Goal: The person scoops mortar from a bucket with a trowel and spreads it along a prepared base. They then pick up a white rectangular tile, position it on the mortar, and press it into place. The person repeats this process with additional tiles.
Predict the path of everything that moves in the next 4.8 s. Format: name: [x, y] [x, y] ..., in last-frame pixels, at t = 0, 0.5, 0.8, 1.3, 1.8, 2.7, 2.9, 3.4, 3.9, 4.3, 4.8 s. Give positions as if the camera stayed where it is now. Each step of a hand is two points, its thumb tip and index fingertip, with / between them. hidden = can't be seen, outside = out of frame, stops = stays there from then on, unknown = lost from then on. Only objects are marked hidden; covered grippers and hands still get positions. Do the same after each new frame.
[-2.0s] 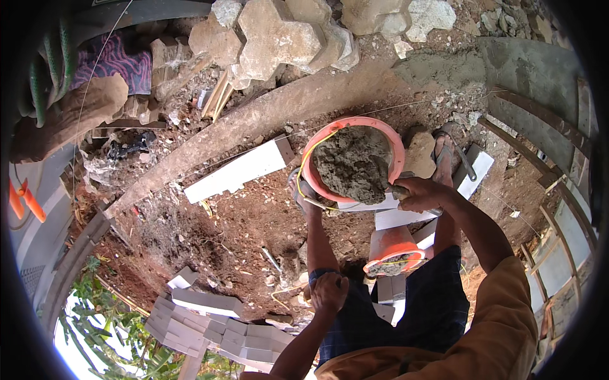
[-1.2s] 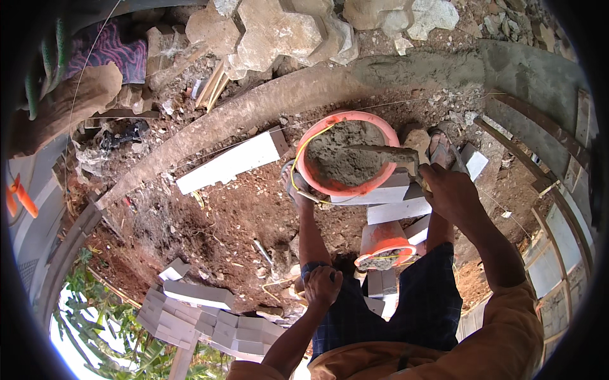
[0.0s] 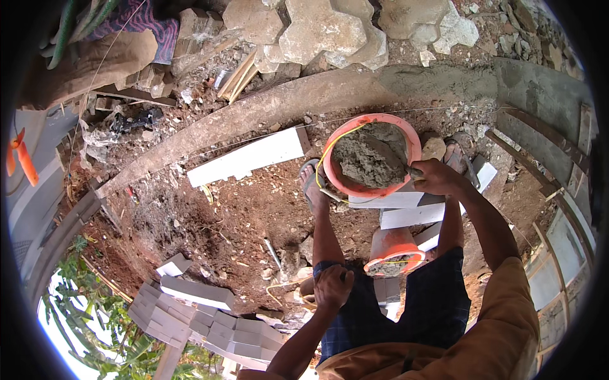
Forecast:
trowel with wooden handle: [392, 165] [374, 71] [408, 143] [401, 153] [375, 172] [335, 94] [369, 126] [396, 150] [384, 164] [392, 159] [385, 136]
left hand: [351, 273]/[345, 274] [350, 272]/[344, 275] [349, 274]/[344, 276] [347, 275]/[342, 276] [354, 279]/[351, 279] [342, 279]/[339, 279] [343, 280]/[340, 280] [342, 278]/[339, 278] [342, 280]/[338, 278] [345, 280]/[342, 280] [339, 278]/[337, 277]
right hand: [418, 185]/[414, 171] [400, 99]/[398, 86] [422, 169]/[422, 156] [411, 184]/[414, 175] [376, 190]/[378, 181] [357, 95]/[354, 80] [375, 139]/[374, 117] [410, 176]/[412, 167] [377, 169]/[383, 168] [397, 178]/[400, 174] [405, 164]/[402, 149]

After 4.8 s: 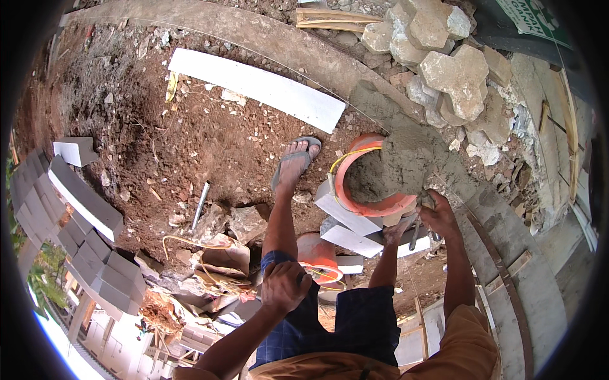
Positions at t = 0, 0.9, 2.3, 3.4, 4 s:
trowel with wooden handle: [414, 177] [369, 103] [447, 183] [434, 166] [452, 179]
right hand: [416, 208]/[417, 195] [384, 111]/[393, 119] [456, 188]/[457, 195] [444, 173]/[442, 186] [459, 200]/[460, 203]

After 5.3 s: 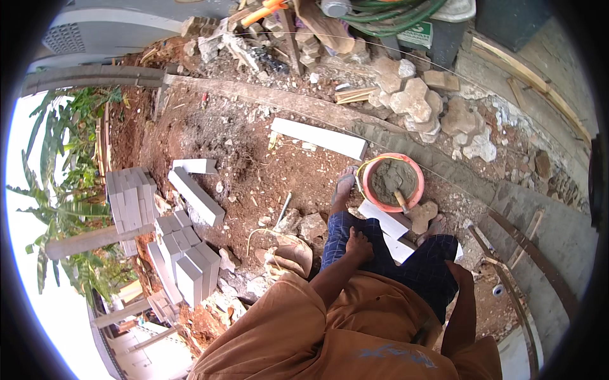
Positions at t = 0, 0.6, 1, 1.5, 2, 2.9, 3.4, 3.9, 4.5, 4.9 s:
left hand: [369, 254]/[366, 247] [399, 236]/[399, 228] [292, 243]/[295, 240] [269, 254]/[275, 255] [289, 267]/[302, 265] [314, 266]/[322, 259] [299, 267]/[307, 265] [283, 263]/[293, 261] [178, 288]/[177, 290] [173, 284]/[169, 287]
right hand: [446, 258]/[442, 270] [455, 225]/[456, 224] [357, 157]/[365, 153] [305, 125]/[311, 121] [228, 118]/[236, 116] [265, 140]/[275, 139] [264, 163]/[276, 161] [231, 128]/[242, 130] [225, 125]/[229, 125] [167, 192]/[172, 189]

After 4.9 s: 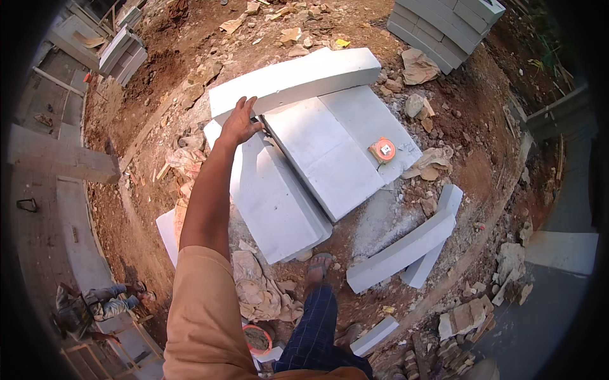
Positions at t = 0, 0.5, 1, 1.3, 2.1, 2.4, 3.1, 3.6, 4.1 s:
long white rectangular block: [295, 81] [302, 71] [292, 96] [292, 139] [376, 299] outside outside outside outside
left hand: [261, 126]/[253, 97] [249, 115]/[250, 73] [297, 165]/[265, 136] [308, 213]/[264, 193] [304, 228]/[333, 232] [404, 299]/[413, 301] outside outside outside
right hand: [410, 352]/[410, 346] [402, 352]/[402, 346] [360, 270]/[361, 265] [302, 229]/[319, 210] [362, 359]/[396, 327] outside outside outside outside

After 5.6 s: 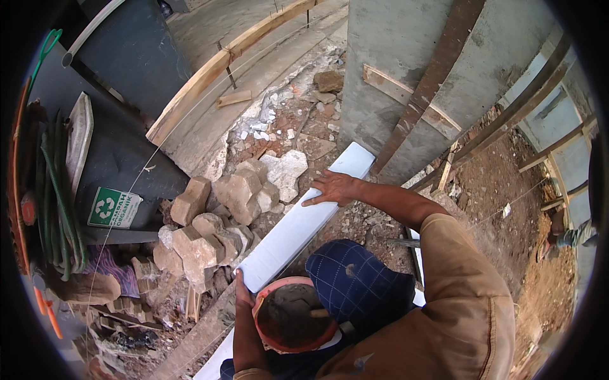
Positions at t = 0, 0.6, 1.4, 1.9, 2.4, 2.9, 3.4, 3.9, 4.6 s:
orange mortar bucket with yellow handle: [294, 314] [294, 314] [294, 314] [294, 314] [292, 318] [278, 377] stops
long white rectangular block: [306, 217] [309, 219] [300, 230] [300, 230] [300, 230] [300, 230] [310, 223] [305, 223] [202, 234]
left hand: [236, 269]/[251, 265] [242, 264]/[256, 265] [246, 274]/[237, 273] [268, 341]/[279, 341] [251, 345]/[267, 339] outside outside [235, 374]/[228, 376] outside
right hand: [339, 202]/[303, 205] [371, 211]/[371, 186] [335, 256]/[330, 248] [327, 271]/[328, 270] [310, 280]/[310, 276] [277, 353]/[280, 348] [325, 210]/[303, 201] [332, 225]/[296, 219] [240, 208]/[193, 210]

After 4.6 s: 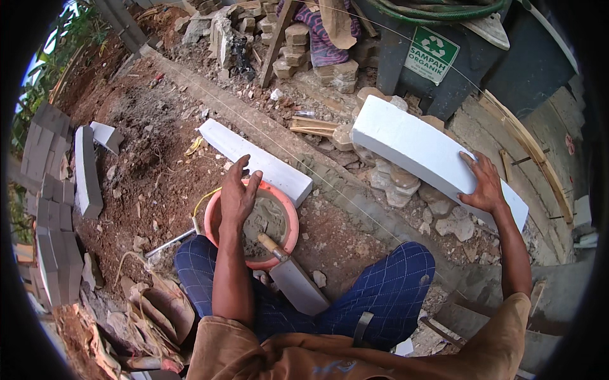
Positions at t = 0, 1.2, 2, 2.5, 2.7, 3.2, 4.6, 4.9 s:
orange mortar bucket with yellow handle: [255, 225] [280, 230] [290, 230] [291, 229] [279, 225] [278, 224] [297, 228] [290, 229]
trowel with wooden handle: [265, 240] [286, 238] [294, 237] [297, 252] [313, 240] [340, 226] [297, 250] [311, 242]
long white rectangular block: [440, 160] [441, 146] stops
left hand: [259, 173]/[246, 158] [251, 201]/[252, 210] [270, 200]/[265, 213] [265, 199]/[265, 209] [246, 192]/[247, 200] [241, 192]/[242, 199] [275, 200]/[274, 204] [262, 199]/[263, 207]
right hand: [465, 199]/[464, 154] [295, 250]/[299, 238] [322, 253]/[317, 244] [321, 274]/[314, 262] [339, 267]/[335, 254] [357, 253]/[358, 243] [320, 271]/[314, 257] [343, 265]/[337, 249]

